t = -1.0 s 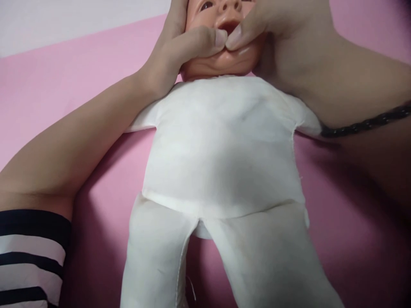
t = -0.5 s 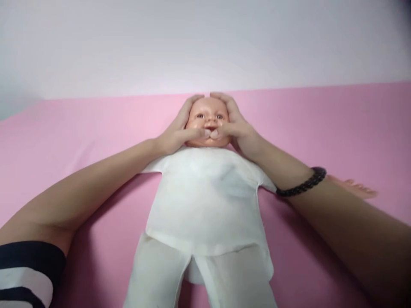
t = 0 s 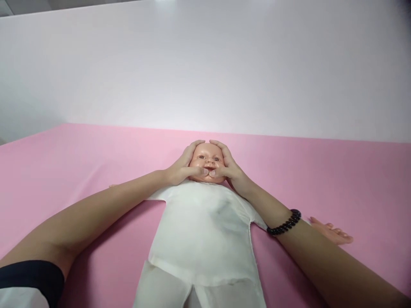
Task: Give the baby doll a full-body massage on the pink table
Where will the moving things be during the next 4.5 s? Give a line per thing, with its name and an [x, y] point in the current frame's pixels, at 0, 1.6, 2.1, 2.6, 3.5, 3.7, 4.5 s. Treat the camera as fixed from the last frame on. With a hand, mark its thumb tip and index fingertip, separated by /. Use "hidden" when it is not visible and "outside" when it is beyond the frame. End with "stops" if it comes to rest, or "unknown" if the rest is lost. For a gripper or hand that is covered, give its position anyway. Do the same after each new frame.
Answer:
baby doll in white bodysuit: [204, 238] [189, 246] [191, 244] [202, 265] [214, 257] [211, 253] [210, 257]
right hand: [210, 172]/[211, 142] [216, 158]/[215, 146] [215, 157]/[216, 146] [216, 165]/[221, 144] [218, 182]/[221, 143] [218, 183]/[221, 144] [214, 183]/[221, 144]

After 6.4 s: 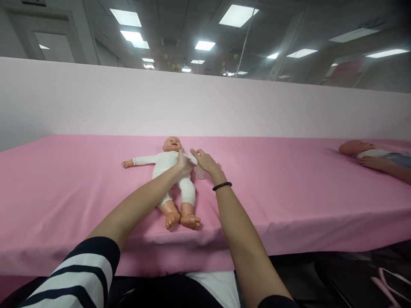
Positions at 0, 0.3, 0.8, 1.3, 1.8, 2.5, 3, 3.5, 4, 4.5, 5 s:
small clear bottle with green cap: [200, 169] [200, 170] [207, 171] [217, 173] stops
right hand: [195, 150]/[198, 154] [193, 151]/[193, 151] [202, 155]/[207, 147] unknown

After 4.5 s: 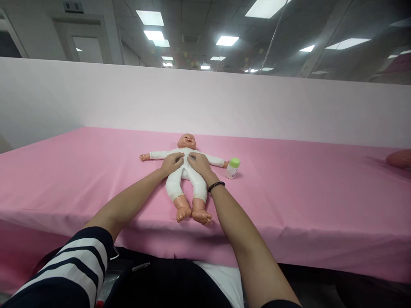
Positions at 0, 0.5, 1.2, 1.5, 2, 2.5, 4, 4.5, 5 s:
left hand: [182, 158]/[186, 154] [182, 157]/[184, 155] [183, 159]/[188, 156] [184, 159]/[185, 153] [186, 159]/[189, 154] [182, 158]/[186, 157] [160, 146]/[153, 142] unknown
right hand: [188, 158]/[186, 155] [190, 156]/[189, 156] [190, 156]/[188, 159] [184, 158]/[187, 154] [184, 159]/[186, 155] [190, 157]/[189, 159] [215, 152]/[232, 146] [217, 152]/[222, 141] unknown

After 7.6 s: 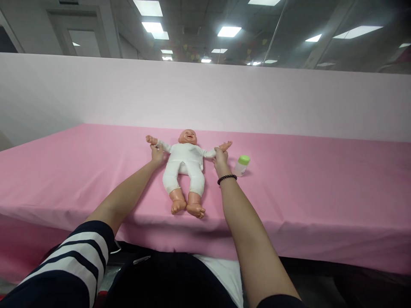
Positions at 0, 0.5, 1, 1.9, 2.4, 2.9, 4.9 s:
left hand: [168, 144]/[165, 140] [170, 146]/[167, 141] [173, 149]/[170, 143] [160, 141]/[159, 139] [160, 144]/[155, 143] unknown
right hand: [214, 147]/[217, 142] [199, 150]/[201, 146] [201, 151]/[203, 146] [211, 148]/[216, 144] [208, 149]/[212, 145] [208, 146]/[211, 146] [198, 150]/[204, 149]

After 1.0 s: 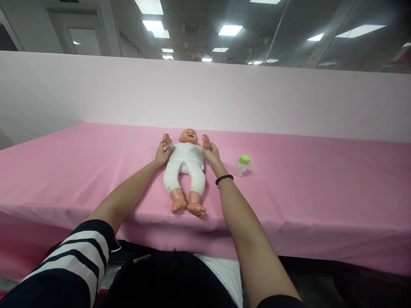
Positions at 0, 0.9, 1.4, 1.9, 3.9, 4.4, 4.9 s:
left hand: [174, 149]/[170, 143] [160, 140]/[159, 139] [160, 144]/[155, 143] unknown
right hand: [201, 150]/[203, 146] [211, 147]/[216, 143] [208, 149]/[213, 145] [209, 146]/[212, 146] [199, 150]/[204, 148] stops

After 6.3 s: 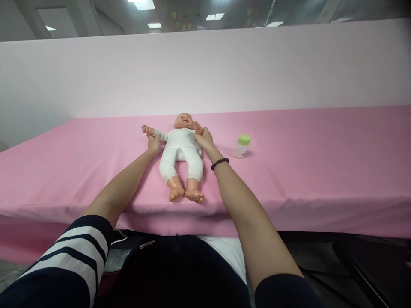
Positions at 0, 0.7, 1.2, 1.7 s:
left hand: [159, 135]/[153, 132] [161, 136]/[153, 132] [164, 139]/[156, 132] [166, 140]/[157, 131]

